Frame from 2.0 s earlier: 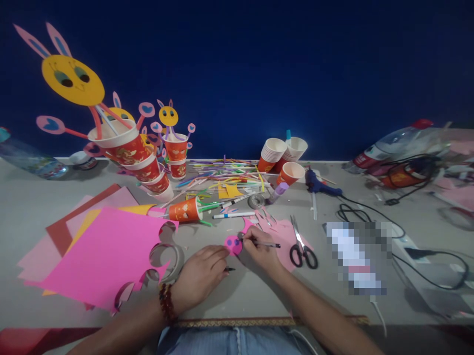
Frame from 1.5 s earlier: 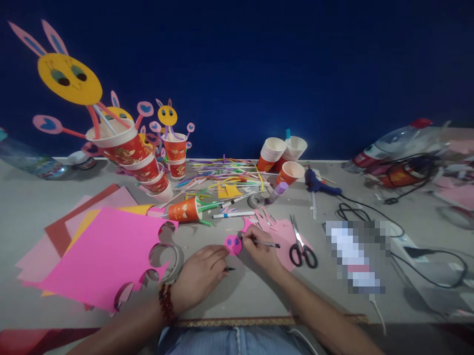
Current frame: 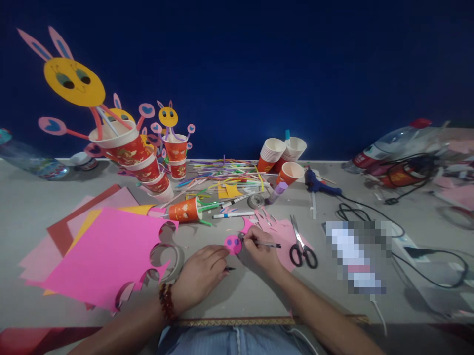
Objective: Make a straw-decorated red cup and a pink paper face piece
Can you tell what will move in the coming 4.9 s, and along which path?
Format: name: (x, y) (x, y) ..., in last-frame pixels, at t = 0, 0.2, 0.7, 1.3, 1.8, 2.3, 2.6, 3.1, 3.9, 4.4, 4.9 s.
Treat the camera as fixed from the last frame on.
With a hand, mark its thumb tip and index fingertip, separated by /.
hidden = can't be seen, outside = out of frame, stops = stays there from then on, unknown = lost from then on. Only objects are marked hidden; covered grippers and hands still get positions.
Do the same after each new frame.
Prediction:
thin black pen with clear barrel: (263, 244) (263, 244) (263, 244) (262, 244) (266, 242) (266, 239) (259, 242) (267, 239) (274, 254) (271, 263) (278, 261)
black pen cap: (230, 268) (230, 268) (230, 268) (230, 269) (229, 269) (230, 268) (232, 274) (233, 279) (227, 263) (239, 263) (249, 261)
left hand: (227, 269)/(227, 267) (227, 269)/(227, 267) (227, 269)/(227, 267) (227, 269)/(228, 266) (226, 269)/(227, 267) (227, 271)/(228, 268) (229, 278)/(229, 272) (232, 282)/(233, 276) (228, 269)/(233, 266) (237, 270)/(234, 270) (244, 265)/(241, 270)
right hand: (248, 239)/(249, 245) (248, 238)/(250, 245) (248, 237)/(250, 244) (246, 240)/(247, 245) (249, 234)/(248, 238) (248, 229)/(247, 228) (246, 232)/(242, 229) (253, 230)/(247, 225) (256, 252)/(256, 253) (251, 255)/(243, 267) (263, 248)/(256, 266)

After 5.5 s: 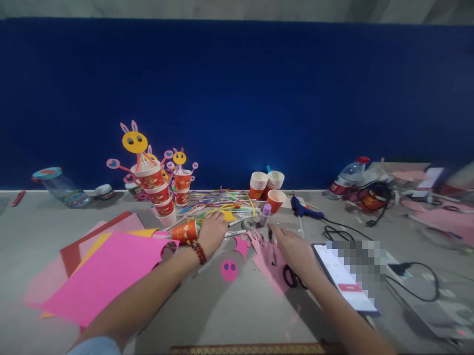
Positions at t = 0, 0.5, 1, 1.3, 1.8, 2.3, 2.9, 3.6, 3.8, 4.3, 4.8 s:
white marker with black tip: (233, 223) (228, 221) (258, 256) (323, 248) (268, 266) (250, 260) stops
left hand: (225, 227)/(226, 229) (223, 216)/(220, 223) (232, 269)/(232, 274) (216, 286)/(213, 310) (224, 299)/(228, 291) (228, 299)/(227, 294) stops
right hand: (283, 241)/(272, 229) (255, 256)/(253, 263) (233, 259)/(238, 269) (290, 247)/(294, 260) (249, 265)/(252, 267) (237, 260)/(239, 265) (237, 263)/(238, 268) stops

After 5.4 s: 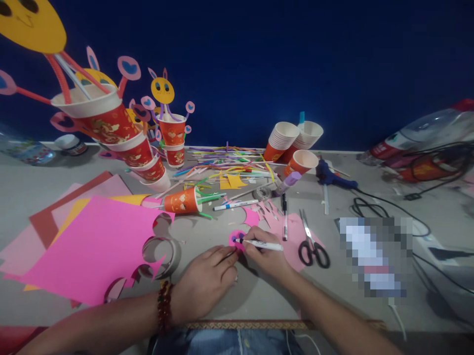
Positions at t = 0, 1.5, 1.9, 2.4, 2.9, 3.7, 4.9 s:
white marker with black tip: (262, 245) (262, 246) (263, 245) (263, 246) (264, 244) (271, 240) (269, 239)

